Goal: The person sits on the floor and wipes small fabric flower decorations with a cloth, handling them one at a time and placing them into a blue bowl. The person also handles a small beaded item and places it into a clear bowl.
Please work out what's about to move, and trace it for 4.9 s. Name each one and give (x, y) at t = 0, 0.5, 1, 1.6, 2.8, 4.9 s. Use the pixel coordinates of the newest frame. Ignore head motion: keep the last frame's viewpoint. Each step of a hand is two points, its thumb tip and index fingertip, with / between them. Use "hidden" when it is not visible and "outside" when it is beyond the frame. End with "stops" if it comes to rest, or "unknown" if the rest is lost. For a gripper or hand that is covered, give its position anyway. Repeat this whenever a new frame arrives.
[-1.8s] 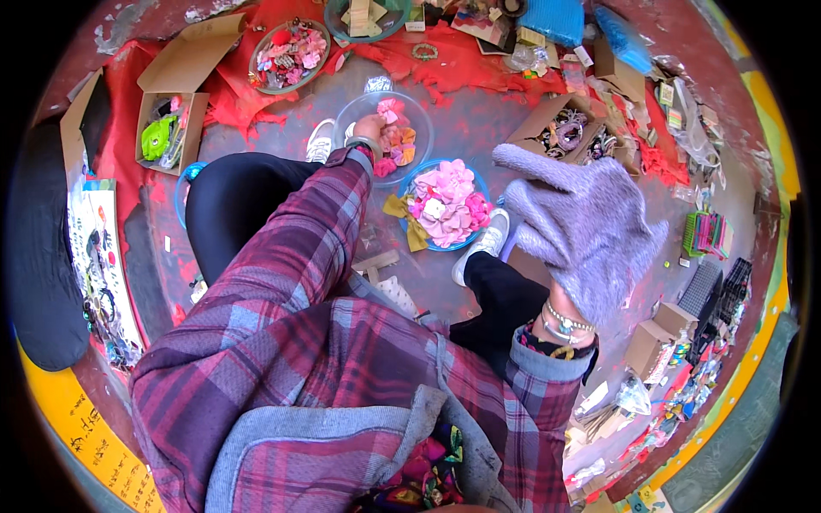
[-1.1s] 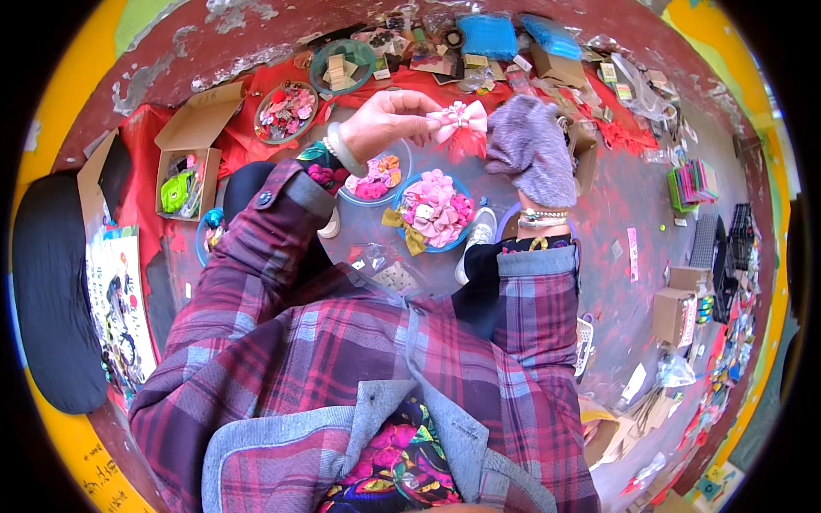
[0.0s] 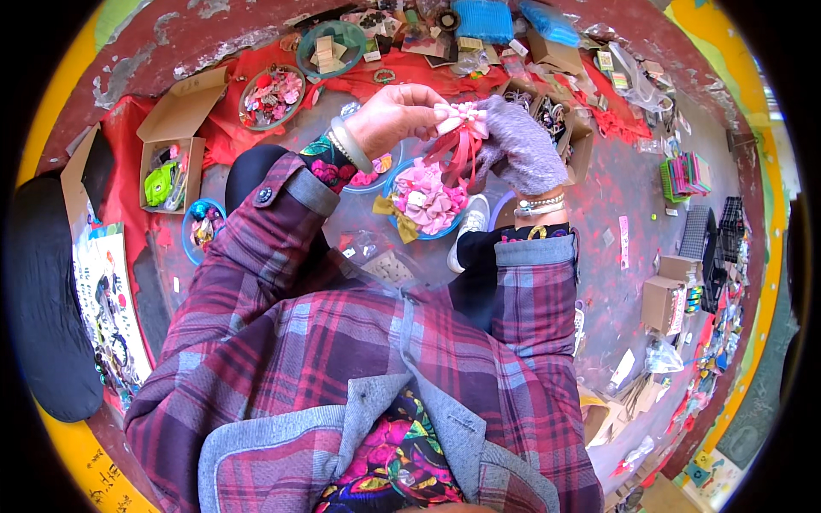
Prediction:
purple cloth: (521, 145) (512, 143) (505, 142) (501, 161) (514, 145) (497, 134)
pink bow with ribbon tails: (460, 123) (471, 102) (444, 97) (448, 166) (436, 125) (328, 75)
left hand: (441, 113)/(449, 112) (461, 115)/(466, 101) (443, 107)/(454, 103) (443, 167)/(458, 172) (432, 129)/(449, 126) (308, 90)/(309, 77)
right hand: (486, 128)/(477, 111) (488, 114)/(472, 112) (478, 134)/(470, 127) (472, 163)/(458, 148) (504, 131)/(500, 117) (488, 122)/(483, 110)

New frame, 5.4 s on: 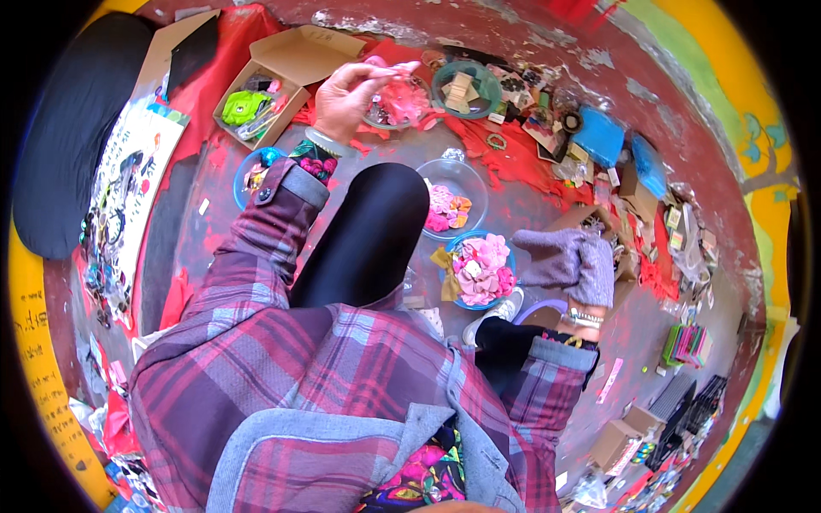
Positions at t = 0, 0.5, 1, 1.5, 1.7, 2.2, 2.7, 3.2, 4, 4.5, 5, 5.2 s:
purple cloth: (571, 263) (549, 252) (547, 250) (563, 259) (571, 265) (591, 268) (600, 277) (598, 272) (580, 266) (592, 267) stops
pink bow with ribbon tails: (396, 80) (366, 118) (386, 101) stops
magenta flower scrunchie: (436, 221) (436, 221) (436, 221) (436, 221) (436, 221) (437, 222) (498, 196) (565, 254) (554, 246) (561, 241) (559, 247) (550, 255)
left hand: (376, 83)/(375, 72) (363, 114)/(366, 113) (367, 115)/(372, 119) (454, 126)/(453, 121) (447, 188)/(447, 179) (429, 225)/(430, 220) (487, 180)/(496, 188) (566, 248)/(577, 235) (553, 267)/(562, 252) (562, 239)/(573, 235) (562, 249)/(569, 240) (561, 251)/(564, 245)
right hand: (574, 245)/(572, 238) (557, 244)/(557, 240) (559, 246)/(562, 235) (600, 241)/(588, 225) (617, 256)/(603, 236) (636, 268)/(620, 238) (609, 254)/(598, 233) (592, 255)/(600, 234) (564, 246)/(577, 233) (614, 240)/(589, 229) (577, 257)/(597, 231) (578, 249)/(585, 225)

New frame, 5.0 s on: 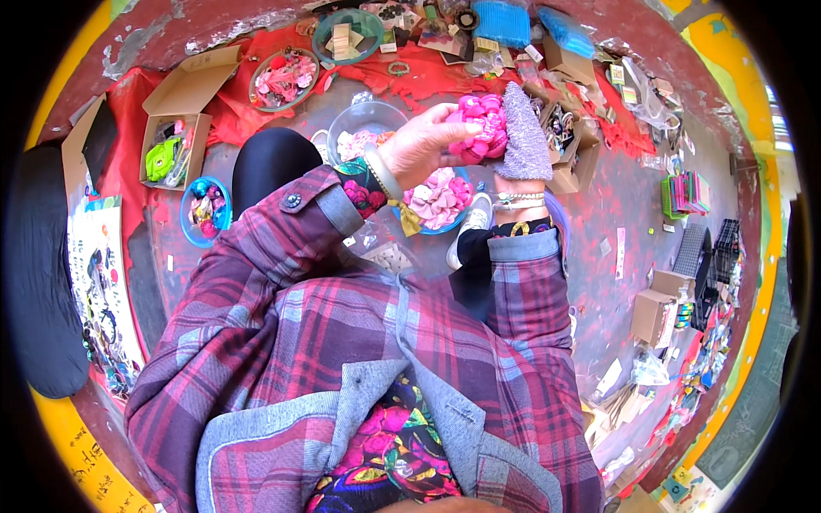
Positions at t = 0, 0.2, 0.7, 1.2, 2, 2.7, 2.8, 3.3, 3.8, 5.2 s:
purple cloth: (523, 136) (522, 138) (525, 133) (552, 153) (565, 179) (562, 177) (559, 178) (546, 168) (541, 160) (521, 146)
magenta flower scrunchie: (478, 128) (476, 142) (468, 111) (444, 116) (450, 174) (452, 181) stops
orange and pink scrunchie: (386, 139) (386, 139) (386, 139) (386, 139) (386, 139) (386, 139) (386, 139) (386, 139) (386, 141) (479, 136)
left hand: (473, 126)/(482, 116) (474, 128)/(480, 123) (452, 102)/(471, 101) (434, 108)/(437, 105) (446, 175)/(446, 162) (433, 210)/(446, 184) (433, 211)/(445, 184) (433, 165)/(433, 159) (386, 157)/(389, 150) (473, 123)/(485, 117)
right hand: (501, 130)/(510, 94) (501, 122)/(498, 95) (531, 99)/(507, 99) (570, 120)/(554, 105) (598, 151)/(588, 134) (592, 150)/(584, 133) (589, 149)/(580, 134) (585, 145)/(572, 124) (580, 142)/(561, 117) (493, 138)/(497, 106)

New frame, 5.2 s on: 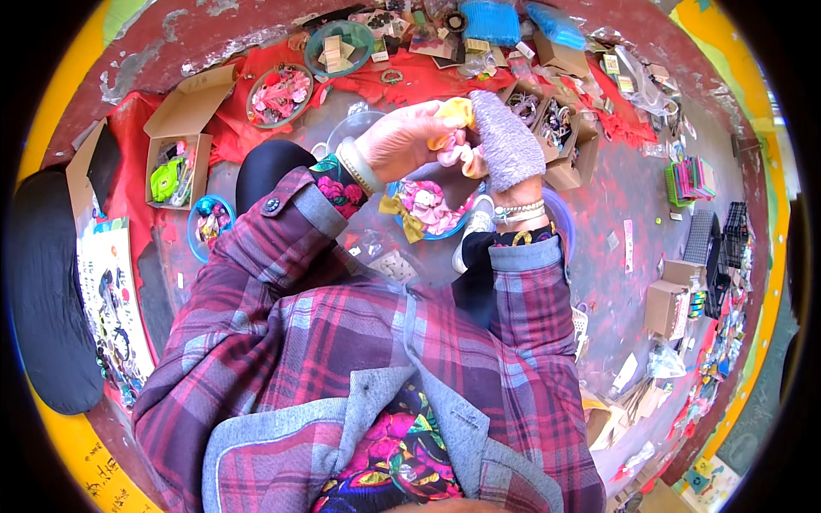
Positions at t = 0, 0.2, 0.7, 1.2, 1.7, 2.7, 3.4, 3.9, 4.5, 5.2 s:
purple cloth: (507, 142) (512, 139) (526, 145) (479, 149) (507, 138) (500, 132) (520, 130) (516, 124) (510, 132) (513, 133)
orange and pink scrunchie: (459, 136) (461, 140) (450, 143) (432, 168) (453, 152) (448, 98) (456, 153) (453, 110) (453, 134) (444, 121)
left hand: (453, 124)/(466, 117) (457, 137)/(466, 132) (448, 122)/(456, 128) (451, 141)/(448, 151) (452, 138)/(457, 147) (443, 107)/(462, 90) (457, 125)/(466, 132) (437, 103)/(460, 89) (441, 99)/(453, 108) (432, 91)/(443, 107)
right hand: (478, 138)/(479, 105) (496, 130)/(493, 103) (554, 107)/(539, 110) (450, 132)/(444, 113) (485, 127)/(478, 98) (505, 108)/(489, 88) (506, 115)/(503, 91) (526, 104)/(511, 86) (499, 117)/(490, 91) (504, 108)/(491, 90)

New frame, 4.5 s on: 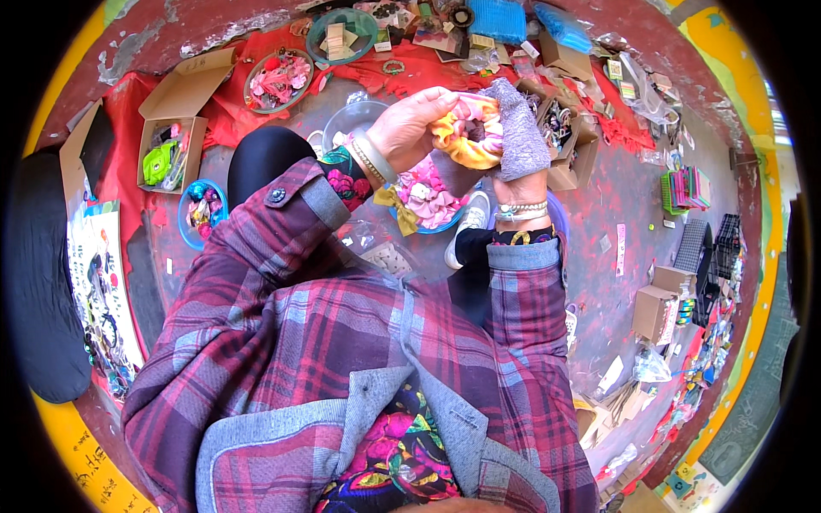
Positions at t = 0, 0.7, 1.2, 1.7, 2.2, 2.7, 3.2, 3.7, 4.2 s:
purple cloth: (518, 132) (521, 134) (524, 133) (542, 157) (532, 158) (524, 160) (511, 154) (508, 161) (502, 156)
orange and pink scrunchie: (468, 131) (461, 116) (465, 115) (405, 158) (420, 177) stops
white scrunchie: hidden hidden hidden (340, 145) (340, 145) (340, 145) (340, 145) (340, 145) (366, 140)
left hand: (451, 94)/(462, 104) (443, 85)/(453, 102) (432, 84)/(445, 93) (405, 140)/(416, 143) (413, 183)/(414, 162) (415, 208)/(426, 189) (426, 197)/(429, 189) (353, 159)/(346, 156) (355, 140)/(357, 138)
right hand: (508, 116)/(500, 90) (514, 108)/(501, 89) (520, 115)/(514, 96) (565, 134)/(558, 115) (550, 130)/(543, 112) (546, 134)/(534, 117) (534, 133)/(521, 116) (529, 132)/(515, 114) (524, 133)/(512, 117)

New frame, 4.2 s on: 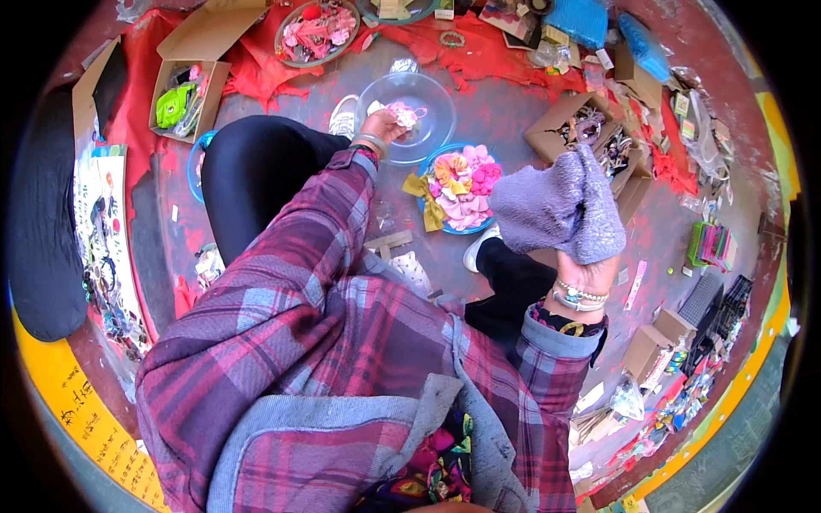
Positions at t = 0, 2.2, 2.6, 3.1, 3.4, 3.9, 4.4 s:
purple cloth: (564, 208) (542, 190) (540, 195) (561, 198) (595, 186) (583, 203) (560, 219)
light pink scrunchie: (398, 121) (397, 96) (406, 89) (423, 76) (482, 92) (533, 204) (536, 246)
white scrunchie: (404, 117) (380, 128) (407, 109) (457, 78) (542, 97) (565, 197) (583, 205)
left hand: (392, 115)/(395, 112) (391, 99)/(390, 90) (392, 123)/(385, 117) (420, 69)/(431, 61) (465, 68)/(487, 52) (510, 159)/(547, 131) (518, 189)/(576, 198)
right hand: (598, 191)/(588, 163) (588, 182)/(561, 152) (593, 196)/(565, 163) (589, 178)/(578, 148) (641, 182)/(631, 151) (593, 178)/(592, 138) (586, 173)/(572, 144)

